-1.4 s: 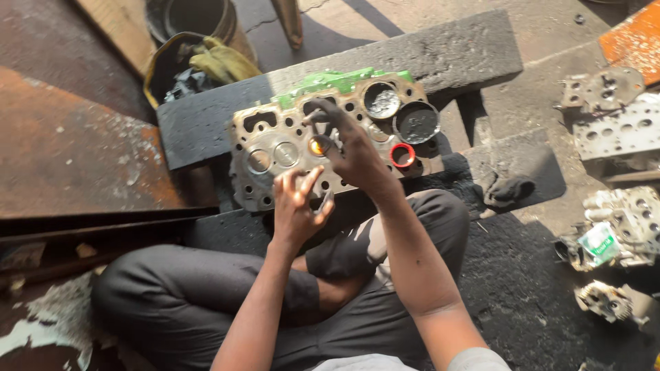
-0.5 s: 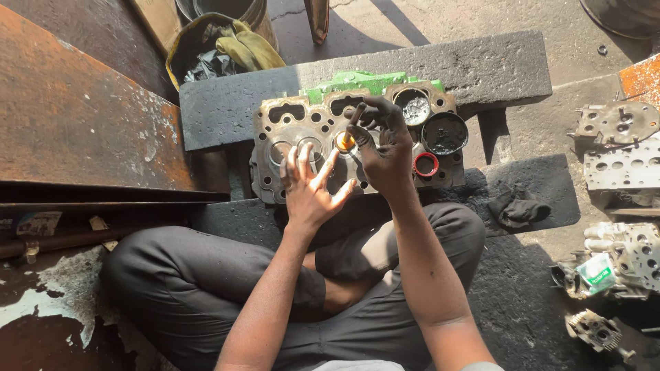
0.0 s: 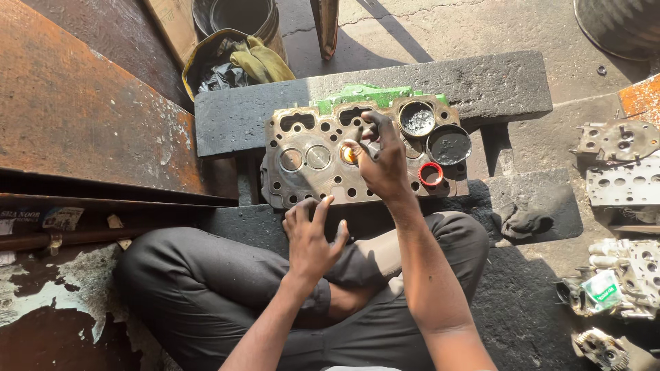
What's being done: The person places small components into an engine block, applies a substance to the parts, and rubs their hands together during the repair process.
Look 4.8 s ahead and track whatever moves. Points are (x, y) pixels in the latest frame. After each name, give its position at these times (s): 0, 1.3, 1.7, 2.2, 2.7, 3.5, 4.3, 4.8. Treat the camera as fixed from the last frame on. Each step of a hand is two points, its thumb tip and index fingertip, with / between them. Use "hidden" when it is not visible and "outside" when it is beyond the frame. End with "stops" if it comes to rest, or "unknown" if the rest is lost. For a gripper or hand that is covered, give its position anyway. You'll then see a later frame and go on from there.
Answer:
left hand: (345, 224)/(330, 194) (336, 211)/(322, 200) (334, 240)/(330, 237) (350, 221)/(334, 215) (351, 222)/(331, 173) (351, 216)/(333, 174) (346, 229)/(338, 218) (333, 237)/(332, 235)
right hand: (365, 148)/(364, 115) (350, 151)/(365, 119) (351, 151)/(361, 118) (345, 148)/(359, 117) (347, 144)/(354, 123) (356, 143)/(354, 125) (363, 150)/(357, 125) (359, 154)/(357, 121)

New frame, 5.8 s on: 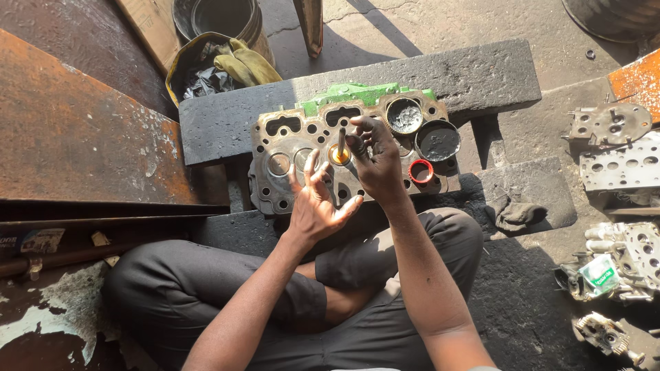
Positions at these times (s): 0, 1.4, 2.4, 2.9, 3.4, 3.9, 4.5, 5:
left hand: (361, 201)/(325, 162) (334, 236)/(331, 241) (337, 237)/(335, 236) (337, 236)/(333, 237) (332, 244)/(332, 247) (333, 248)/(330, 244) (335, 248)/(334, 243) (332, 239)/(332, 240)
right hand: (347, 139)/(352, 124) (340, 157)/(356, 129) stops

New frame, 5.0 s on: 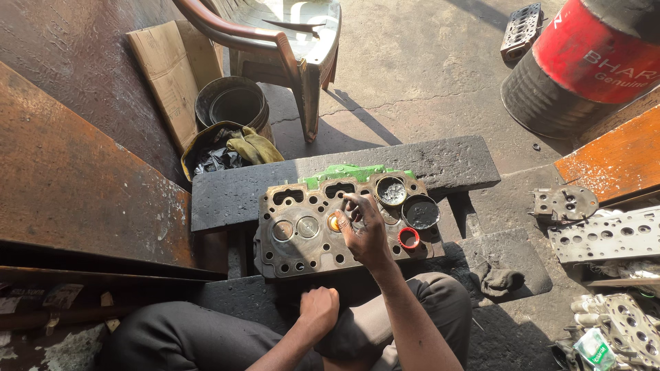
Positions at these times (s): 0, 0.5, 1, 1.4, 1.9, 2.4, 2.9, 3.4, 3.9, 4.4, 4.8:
left hand: (328, 302)/(329, 303) (325, 311)/(328, 310) (331, 305)/(328, 313) (353, 286)/(346, 283) (370, 219)/(375, 188) (372, 214)/(375, 185) (372, 218)/(377, 187) (379, 212)/(375, 187) stops
right hand: (337, 216)/(343, 196) (337, 215)/(343, 197) (346, 222)/(338, 192) (318, 212)/(332, 185) (463, 185)/(463, 175) (475, 186)/(471, 175) (473, 187)/(469, 178) (472, 187)/(468, 177) (471, 188)/(468, 177) (468, 187)/(465, 177) (465, 188)/(463, 177)

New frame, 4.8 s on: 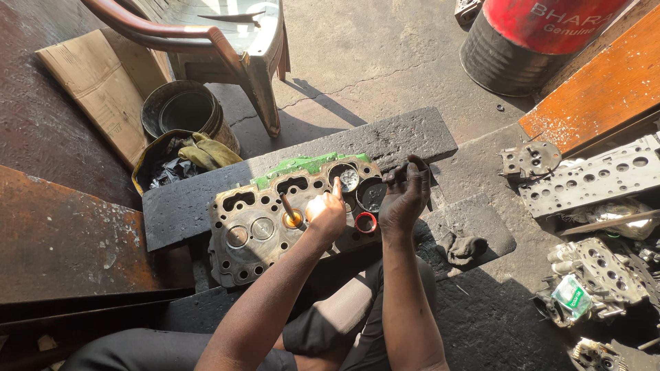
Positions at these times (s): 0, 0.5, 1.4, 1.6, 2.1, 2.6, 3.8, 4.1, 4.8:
left hand: (339, 204)/(332, 178) (282, 285)/(284, 241) (271, 245)/(282, 215) (271, 245)/(281, 216) (275, 246)/(282, 217) (269, 248)/(284, 215) (274, 241)/(285, 210) (292, 241)/(288, 206) (293, 245)/(281, 200)
right hand: (412, 167)/(410, 156) (368, 171)/(367, 163) (292, 215)/(290, 186) (289, 217)/(290, 183) (287, 209)/(293, 181) (295, 209)/(293, 182) (292, 214)/(293, 188) (291, 213)/(292, 187) (290, 204)/(290, 194)

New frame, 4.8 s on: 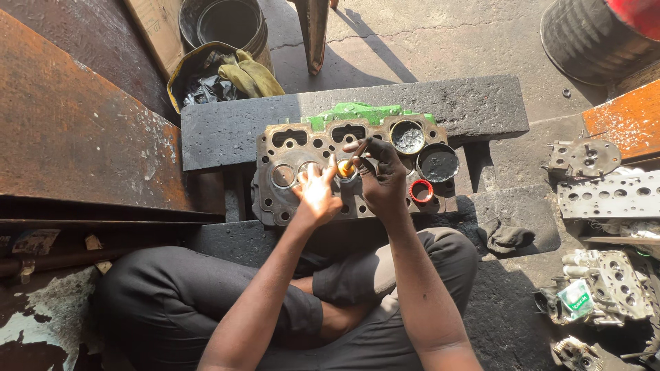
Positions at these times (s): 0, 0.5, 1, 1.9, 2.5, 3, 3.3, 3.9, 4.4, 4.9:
valve lapping stick with orange suction cup: (355, 157) (347, 150) (345, 172) (340, 168) (351, 175) (356, 170) (348, 165) (354, 161) (342, 161) (334, 163)
left hand: (334, 199)/(332, 150) (324, 261)/(317, 245) (326, 248)/(326, 253) (326, 119)/(343, 83) (361, 168)/(352, 119) (385, 182)/(356, 129) (345, 144)/(347, 104) (345, 167)/(345, 109) (330, 119)/(343, 83) (329, 116)/(346, 86)
right hand: (355, 159)/(359, 148) (354, 162)/(349, 151) (344, 126)/(346, 148) (380, 131)/(365, 114) (393, 116)/(379, 101) (407, 103)/(399, 93) (354, 127)/(394, 100) (393, 108)/(388, 95) (366, 140)/(363, 122) (366, 132)/(365, 114)

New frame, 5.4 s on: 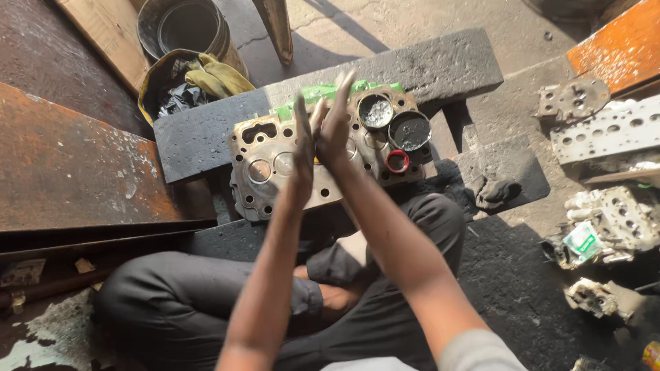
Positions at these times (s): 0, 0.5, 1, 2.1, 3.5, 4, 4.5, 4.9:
valve lapping stick with orange suction cup: (317, 144) (329, 142) (324, 127) (324, 153) (312, 149) (317, 150) (313, 153) (315, 146)
left hand: (306, 135)/(303, 93) (319, 149)/(309, 114) (315, 141)/(302, 100) (276, 181)/(264, 167) (289, 185)/(273, 176) stops
right hand: (342, 93)/(351, 76) (357, 72)/(371, 58) (338, 72)/(368, 52) (324, 128)/(316, 116) (316, 147)/(321, 139) (321, 146)/(320, 136) (317, 136)/(311, 127) (330, 141)/(323, 130)

